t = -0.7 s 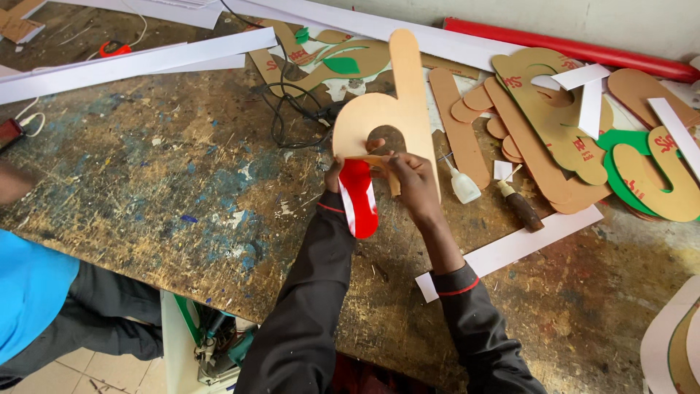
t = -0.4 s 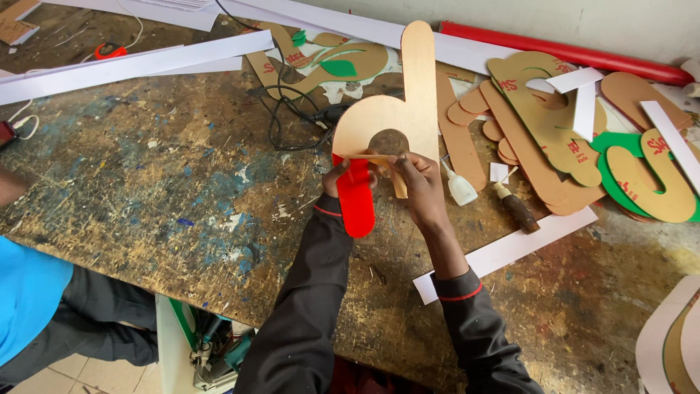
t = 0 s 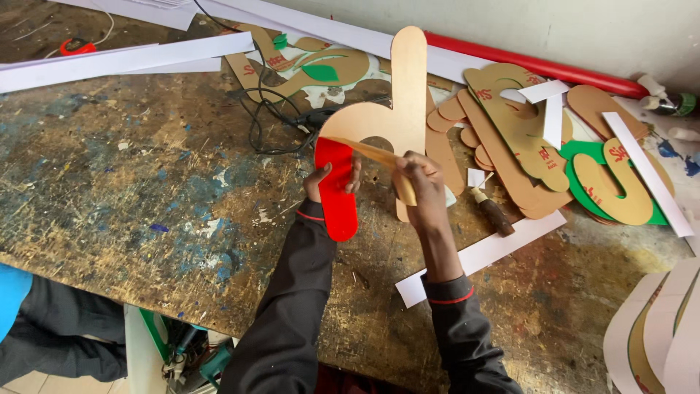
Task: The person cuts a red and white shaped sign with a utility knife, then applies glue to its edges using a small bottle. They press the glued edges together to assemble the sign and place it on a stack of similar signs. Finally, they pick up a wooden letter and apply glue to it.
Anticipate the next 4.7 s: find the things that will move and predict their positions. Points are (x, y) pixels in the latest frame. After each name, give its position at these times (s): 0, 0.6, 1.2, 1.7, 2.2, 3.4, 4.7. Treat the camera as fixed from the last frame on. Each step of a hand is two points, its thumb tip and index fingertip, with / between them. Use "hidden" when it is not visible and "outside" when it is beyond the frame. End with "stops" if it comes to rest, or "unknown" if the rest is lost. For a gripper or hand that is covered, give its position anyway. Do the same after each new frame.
red acrylic letter h with brown backing: (377, 120) (360, 119) (347, 108) (354, 147) (364, 151) (343, 135) (282, 137)
brown protective backing paper: (389, 163) (385, 148) (327, 140) (340, 161) (366, 151) (443, 129) (350, 236)
left hand: (331, 165)/(352, 157) (314, 149)/(345, 140) (318, 147)/(322, 139) (340, 155)/(344, 164) (351, 156)/(363, 166) (308, 164)/(317, 149) (261, 143)/(271, 121)
right hand: (398, 160)/(405, 179) (382, 182)/(402, 160) (319, 174)/(333, 132) (330, 168)/(345, 170) (363, 145)/(370, 156) (466, 120)/(455, 125) (330, 187)/(336, 193)

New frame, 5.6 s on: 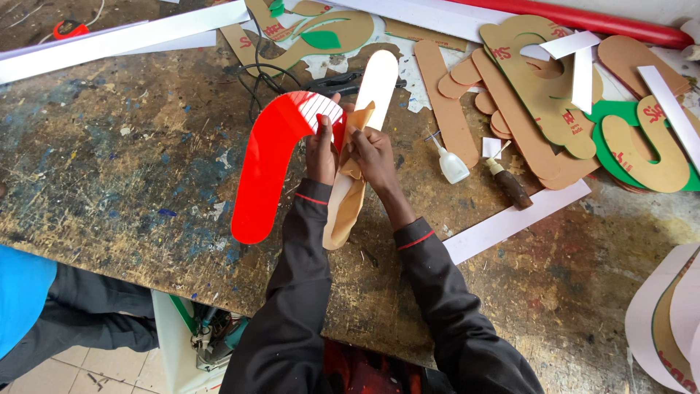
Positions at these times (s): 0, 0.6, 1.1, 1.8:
red acrylic letter h with brown backing: (319, 116) (326, 113) (313, 109) (256, 115)
brown protective backing paper: (351, 173) (362, 165) (366, 165) (479, 196)
left hand: (329, 118)/(335, 98) (351, 120)/(351, 122) (352, 111)/(358, 127) (284, 121)/(298, 121)
right hand: (350, 126)/(352, 146) (373, 118)/(371, 140) (362, 121)/(365, 147) (467, 176)/(490, 167)

